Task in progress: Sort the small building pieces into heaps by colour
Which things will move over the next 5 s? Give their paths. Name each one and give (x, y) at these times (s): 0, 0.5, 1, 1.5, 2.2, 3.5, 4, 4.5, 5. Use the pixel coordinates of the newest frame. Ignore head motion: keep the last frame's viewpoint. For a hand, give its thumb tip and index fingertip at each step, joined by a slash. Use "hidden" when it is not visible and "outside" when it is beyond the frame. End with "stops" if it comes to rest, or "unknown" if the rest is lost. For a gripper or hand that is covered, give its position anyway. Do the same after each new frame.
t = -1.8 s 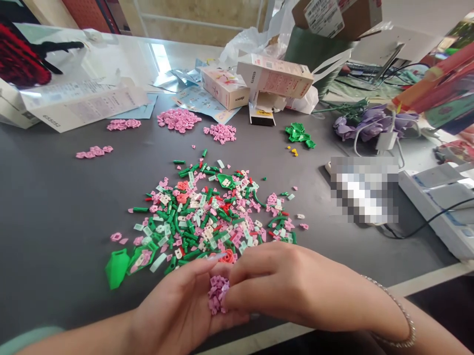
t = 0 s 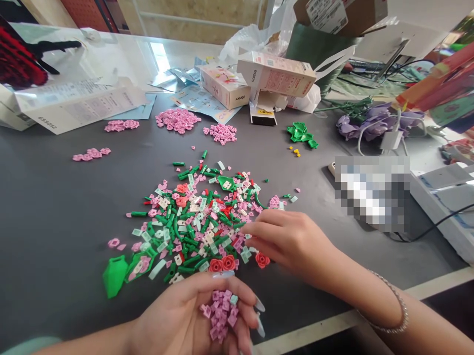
handful of small pink building pieces: (221, 314) (202, 313) (208, 319) (208, 320) (208, 326) (207, 323) (209, 329) (204, 329) (198, 321)
left hand: (234, 279)/(254, 303) (225, 282)/(207, 323) (228, 280)/(252, 316) (226, 265)/(258, 306) (230, 299)/(254, 323) (222, 261)/(248, 328) (220, 269)/(248, 336) (224, 270)/(248, 332) (212, 259)/(251, 332)
right hand: (247, 238)/(246, 243) (246, 237)/(244, 242) (245, 238)/(245, 243) (229, 288)/(229, 295) (248, 235)/(239, 244) (228, 254)/(228, 263) (228, 247)/(230, 253) (224, 252)/(228, 259) (217, 292)/(216, 293)

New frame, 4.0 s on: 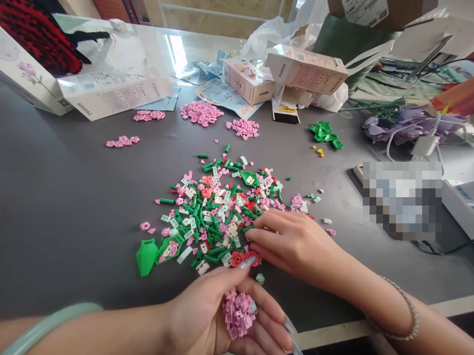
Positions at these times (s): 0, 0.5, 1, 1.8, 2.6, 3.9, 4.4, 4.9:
handful of small pink building pieces: (239, 314) (239, 313) (236, 305) (236, 309) (217, 313) (218, 315) (223, 313) (223, 318)
left hand: (245, 260)/(282, 325) (255, 260)/(283, 321) (245, 248)/(288, 320) (249, 262)/(278, 317) (244, 258)/(255, 301) (239, 276)/(260, 316) (235, 271)/(262, 323) (235, 276)/(255, 329)
right hand: (253, 239)/(254, 245) (255, 243)/(254, 251) (261, 278)/(251, 280) (236, 206)/(236, 211) (220, 311)/(231, 317) (217, 301)/(231, 302) (178, 210)/(174, 223) (177, 213)/(171, 229)

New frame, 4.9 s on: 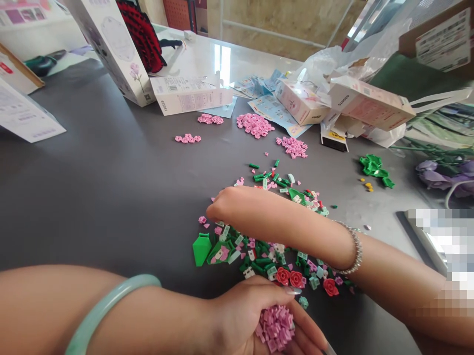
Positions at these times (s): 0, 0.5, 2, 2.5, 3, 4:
handful of small pink building pieces: (275, 327) (278, 328) (274, 327) (271, 320) (269, 313) (273, 312)
right hand: (233, 213)/(228, 227) (261, 242)/(259, 255) (273, 252)/(265, 261) (281, 338)/outside (295, 279)/(309, 301) (253, 184)/(248, 180)

